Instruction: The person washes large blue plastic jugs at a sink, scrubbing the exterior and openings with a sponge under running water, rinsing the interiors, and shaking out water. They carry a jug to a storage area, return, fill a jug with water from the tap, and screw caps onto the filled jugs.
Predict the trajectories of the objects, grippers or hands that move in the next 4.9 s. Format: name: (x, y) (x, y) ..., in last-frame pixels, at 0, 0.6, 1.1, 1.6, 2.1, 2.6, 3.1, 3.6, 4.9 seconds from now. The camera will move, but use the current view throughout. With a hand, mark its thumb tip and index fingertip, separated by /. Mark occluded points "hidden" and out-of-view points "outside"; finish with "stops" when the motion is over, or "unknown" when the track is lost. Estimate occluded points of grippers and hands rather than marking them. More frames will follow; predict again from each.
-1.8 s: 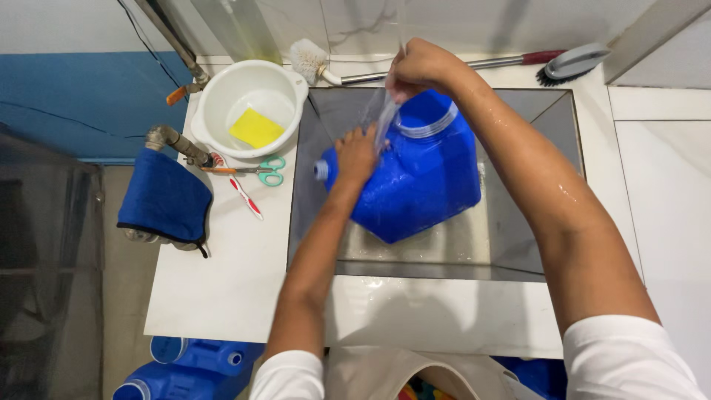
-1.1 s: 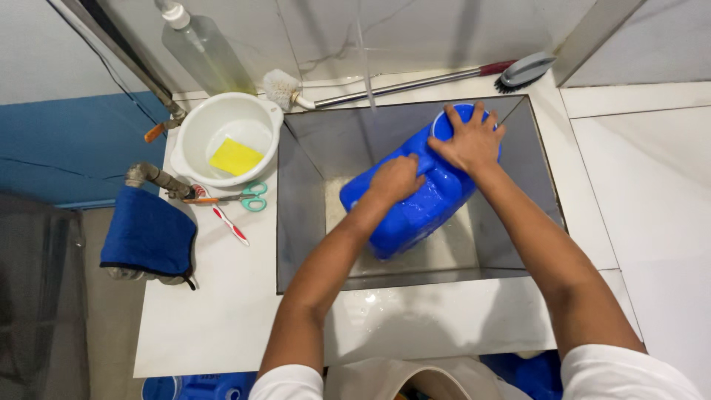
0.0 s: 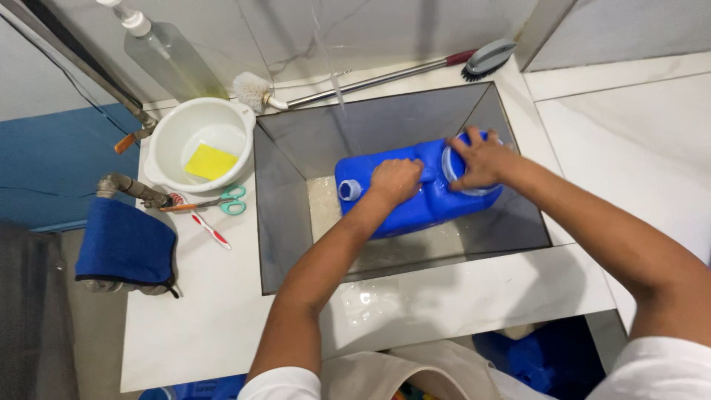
large blue plastic jug: (417, 194) (379, 213) (363, 228) (366, 232) (369, 225) (369, 225) (369, 225) (369, 225) (376, 181)
blue screw cap: (472, 163) (403, 144) (338, 116) (328, 125) (336, 93) (426, 103) (491, 107) (564, 153) (564, 153)
translucent inner lid: hidden (417, 216) (417, 216) (375, 249) (300, 172) (358, 105) (358, 122) (354, 106) hidden
left hand: (418, 184)/(412, 172) (357, 226)/(355, 209) (318, 256)/(321, 239) (351, 232)/(351, 223) (272, 169)/(272, 168) (345, 94)/(345, 93) (345, 107)/(346, 106) (335, 83)/(341, 80) (355, 172)/(340, 167)
right hand: (461, 194)/(451, 142) (427, 125)/(424, 100) (329, 140)/(332, 132) (342, 157)/(328, 153) (347, 141)/(333, 135) (423, 80)/(428, 80) (489, 124)/(500, 113) (393, 138)/(386, 111) (548, 88)/(568, 61)

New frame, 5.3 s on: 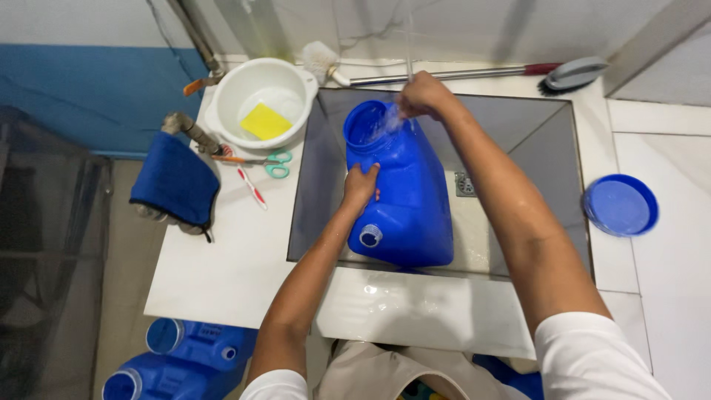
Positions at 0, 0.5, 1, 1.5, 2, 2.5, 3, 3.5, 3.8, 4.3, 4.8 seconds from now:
large blue plastic jug: (400, 189) (411, 178) (409, 186) (359, 100) (291, 84) (298, 85) (313, 87) (339, 103) (440, 74) (507, 106) (524, 107)
orange valve lever: (228, 159) (228, 159) (228, 159) (228, 159) hidden hidden hidden hidden hidden (238, 159) (197, 134)
left hand: (380, 163)/(364, 163) (413, 147)/(396, 128) (395, 147)/(388, 158) (301, 199)/(321, 195) (167, 244)/(208, 225) (168, 233)/(205, 225) (184, 231)/(213, 236) (209, 235)/(247, 227) (156, 174)/(189, 136) (213, 132)/(212, 124) (203, 124)/(180, 115)
right hand: (398, 97)/(397, 101) (400, 84)/(395, 94) (408, 158)/(395, 121) (332, 42)/outside outside outside outside outside (464, 47)/(455, 41) (454, 164)/(440, 160) (456, 169)/(444, 163)

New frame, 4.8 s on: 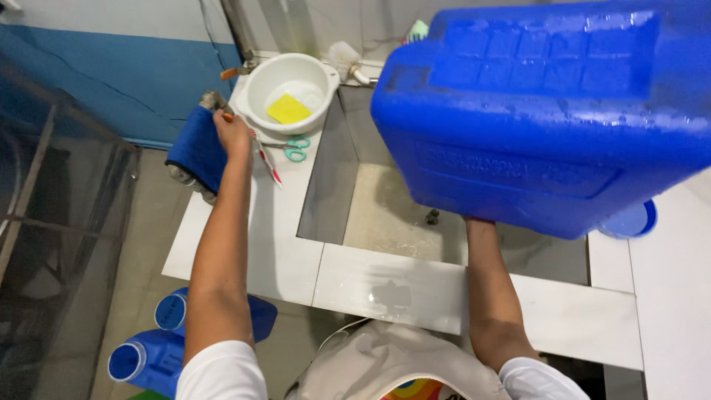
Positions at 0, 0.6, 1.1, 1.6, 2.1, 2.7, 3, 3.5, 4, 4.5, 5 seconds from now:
large blue plastic jug: (539, 117) (531, 142) (523, 138) (522, 137) (545, 110) (573, 125) (576, 142) (520, 154) outside outside outside
orange valve lever: (228, 116) (228, 119) (230, 116) (254, 138) (241, 135) (241, 135) (241, 135) (241, 135) hidden hidden hidden
orange valve lever: (229, 73) (229, 73) (229, 73) (229, 73) (229, 73) (225, 67) (236, 57) hidden hidden hidden hidden
left hand: (235, 106)/(215, 96) (245, 122)/(220, 105) (250, 122)/(225, 101) (275, 157)/(257, 129) (373, 113)/(357, 92) (260, 57)/(241, 61) (252, 49)/(241, 48) (426, 174)/(455, 161) outside outside outside
right hand: (467, 162)/(456, 157) (478, 156)/(467, 151) (479, 158)/(468, 153) (484, 156)/(472, 151) (498, 148)/(481, 140) (492, 146)/(478, 136) (476, 146)/(463, 136) (551, 257)/(534, 230) outside outside unknown

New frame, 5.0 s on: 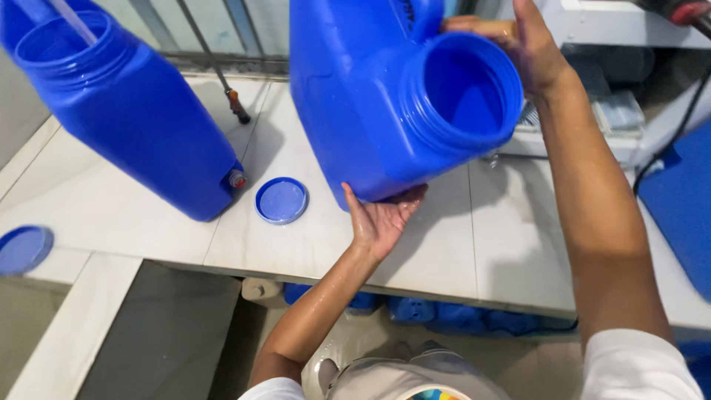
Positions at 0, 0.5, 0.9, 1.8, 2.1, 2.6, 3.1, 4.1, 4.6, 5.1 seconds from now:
large blue plastic jug: (389, 94) (380, 93) (398, 124) (398, 124) (398, 124) (398, 124) (398, 124) hidden hidden hidden
blue screw cap: (22, 250) (22, 250) (22, 250) (19, 234) (39, 248) (316, 244) (470, 214) hidden hidden hidden
translucent inner lid: (23, 251) (23, 251) (23, 251) (22, 235) (43, 248) (318, 245) hidden hidden hidden hidden
left hand: (336, 183)/(395, 172) (373, 187)/(428, 186) (352, 196)/(372, 204) (59, 228)/(49, 219) (77, 243)/(76, 240) (312, 273)/(322, 262) (454, 244)/(459, 238) outside outside outside
right hand: outside/(446, 39) (453, 17)/(404, 43) (438, 68)/(410, 83) (445, 202)/(446, 206) (365, 219)/(366, 218) (399, 233)/(394, 229) (455, 215)/(450, 212) outside outside outside

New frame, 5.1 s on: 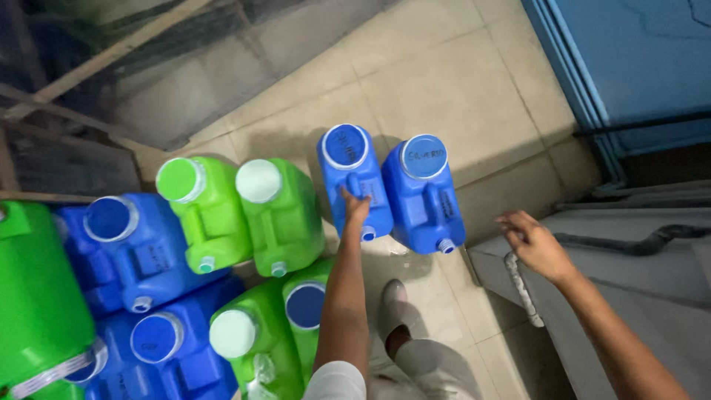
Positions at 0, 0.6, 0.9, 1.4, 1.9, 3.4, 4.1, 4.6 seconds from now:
large blue plastic jug with cap: (354, 187) (322, 194) (559, 160) outside outside outside outside outside
left hand: (376, 180)/(333, 167) (297, 238)/(268, 213) unknown
right hand: (512, 238)/(503, 226) (592, 254)/(581, 238) outside unknown

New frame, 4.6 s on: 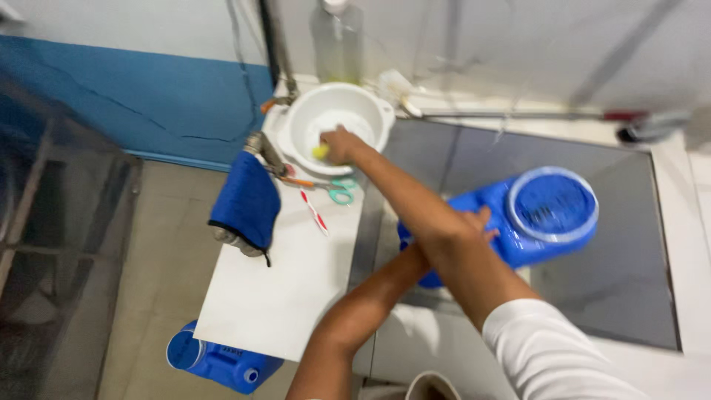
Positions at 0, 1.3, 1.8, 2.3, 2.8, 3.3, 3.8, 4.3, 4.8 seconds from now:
large blue plastic jug with cap: (505, 228) (491, 242) (439, 224) (425, 223) (423, 225) (465, 232) (525, 213) (483, 221) (456, 238)
yellow sponge: (323, 150) (522, 187) (503, 196) (487, 204) (502, 212) (525, 181) (542, 175) (565, 167) (473, 177)
left hand: (498, 233)/(488, 213) (501, 239)/(476, 225) (391, 202)/(374, 215) (376, 194)/(361, 211) (371, 196)/(357, 208) (439, 219)/(426, 221) (550, 187)/(537, 148) (497, 199)/(482, 182) (452, 238)/(444, 218)
right hand: (330, 162)/(321, 146) (518, 189)/(523, 187) (399, 260)/(399, 252) (462, 205)/(465, 201) (470, 202)/(490, 198) (514, 179)/(493, 183) (572, 187)/(537, 182) (539, 164)/(529, 169) (480, 169)/(467, 167)

